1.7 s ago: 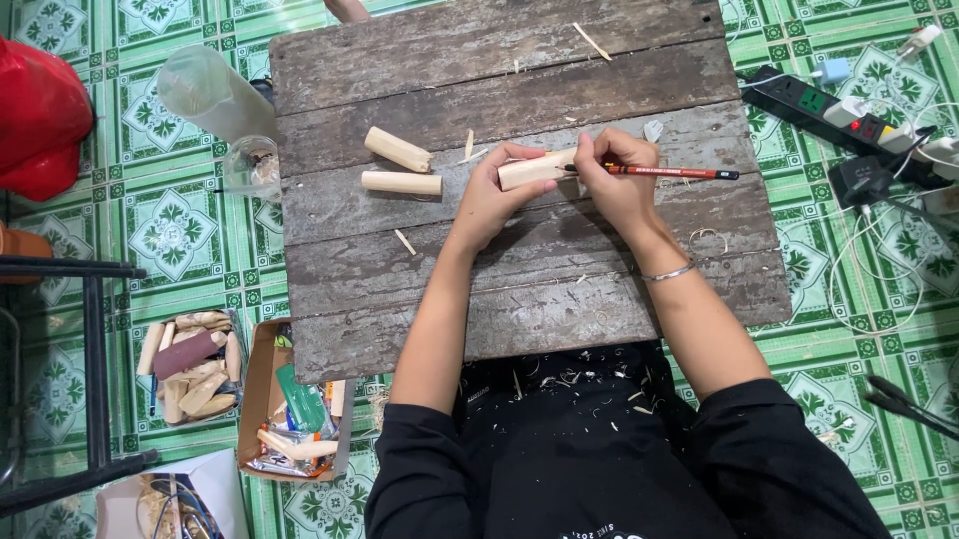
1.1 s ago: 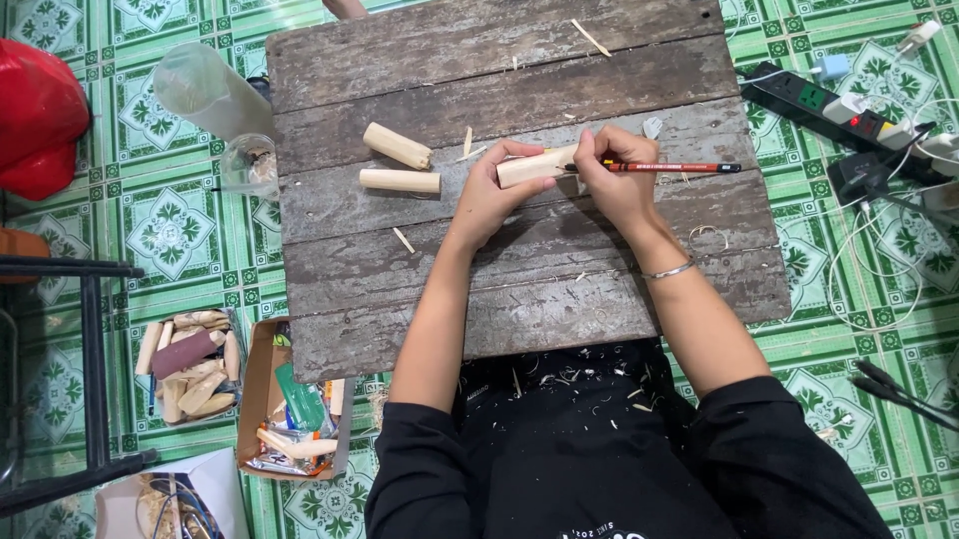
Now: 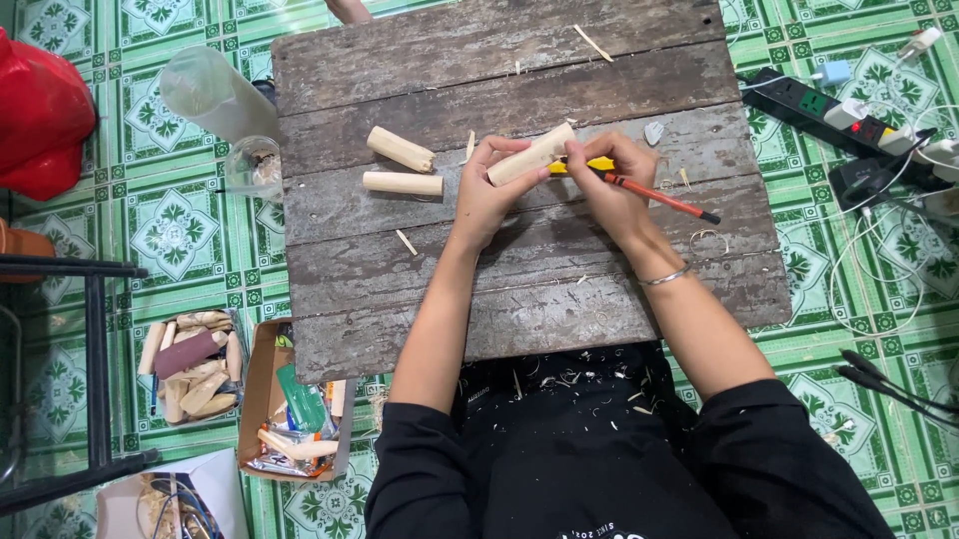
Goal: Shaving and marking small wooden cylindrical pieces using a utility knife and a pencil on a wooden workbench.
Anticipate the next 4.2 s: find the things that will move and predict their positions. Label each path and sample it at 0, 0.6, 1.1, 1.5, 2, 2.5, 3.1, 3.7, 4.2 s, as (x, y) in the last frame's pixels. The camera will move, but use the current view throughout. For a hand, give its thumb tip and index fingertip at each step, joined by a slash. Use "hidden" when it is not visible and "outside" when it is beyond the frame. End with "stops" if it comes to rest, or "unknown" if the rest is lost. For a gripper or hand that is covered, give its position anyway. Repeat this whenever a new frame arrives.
pale wooden cylinder piece: (530, 154) (539, 160) (540, 159) (544, 173) (546, 186) stops
red and black pencil: (644, 190) (635, 198) (636, 200) (669, 181) (663, 166) stops
left hand: (549, 175)/(527, 145) (561, 184)/(543, 122) (559, 187)/(543, 123) (564, 192)/(556, 142) (563, 201)/(556, 160) (562, 199)/(558, 157) stops
right hand: (569, 148)/(581, 161) (563, 154)/(573, 177) (567, 150)/(577, 177) (573, 151)/(590, 165) (553, 152)/(583, 182) (560, 150)/(586, 181) stops

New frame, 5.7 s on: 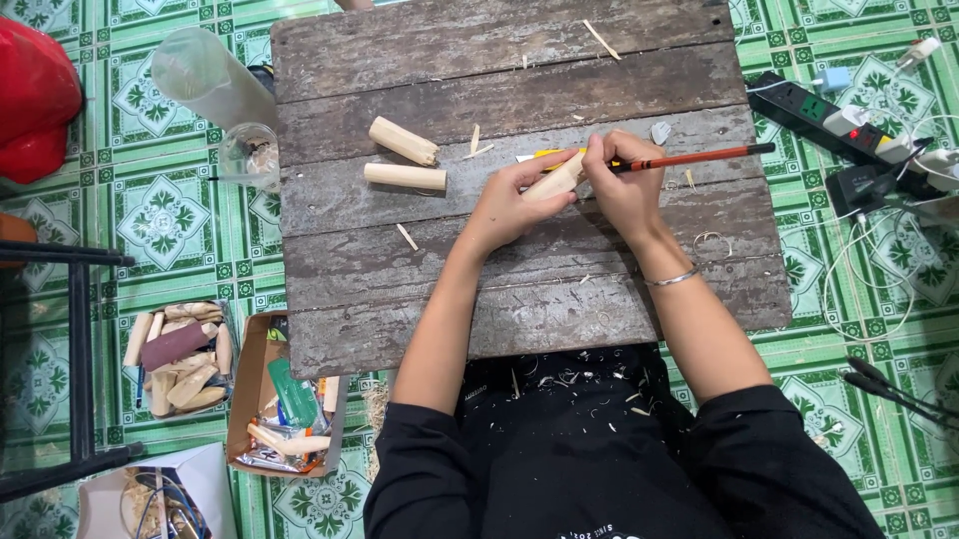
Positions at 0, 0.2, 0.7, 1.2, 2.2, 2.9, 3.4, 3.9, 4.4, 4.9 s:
red and black pencil: (683, 159) (681, 162) (685, 160) (686, 161) (695, 156) (691, 155) (694, 161) (714, 154) (625, 136) (620, 102)
left hand: (568, 199)/(570, 155) (567, 199)/(570, 155) (566, 200)/(571, 156) (566, 199)/(570, 154) (567, 199)/(569, 155) (567, 199)/(569, 155) (567, 199)/(569, 155) (569, 198)/(572, 154) (532, 174)/(567, 180) (513, 153)/(560, 165)
right hand: (591, 134)/(607, 179) (588, 135)/(602, 178) (596, 132)/(608, 176) (595, 133)/(608, 176) (608, 128)/(610, 175) (603, 125)/(604, 171) (613, 121)/(613, 169) (640, 108)/(628, 144) (655, 119)/(655, 99) (651, 124)/(648, 99)

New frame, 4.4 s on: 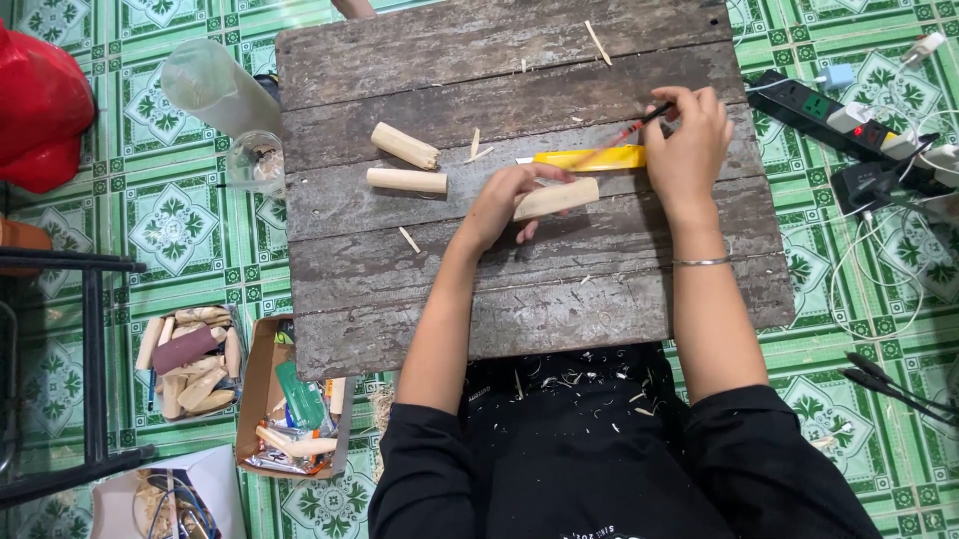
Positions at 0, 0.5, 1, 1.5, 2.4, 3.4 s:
pale wooden cylinder piece: (556, 198) (548, 185) (542, 154) (552, 133) (509, 131) (511, 159)
red and black pencil: (622, 136) (616, 103) stops
left hand: (533, 176)/(568, 181) (514, 157)/(561, 168) (499, 142)/(523, 133) (530, 162)/(515, 123) (472, 156)/(480, 134) (501, 181)/(500, 133)
right hand: (656, 120)/(656, 100) (652, 125)/(649, 100) (580, 179)/(574, 134) (596, 147)/(596, 101) (608, 137)/(604, 125) (585, 163)/(591, 140)

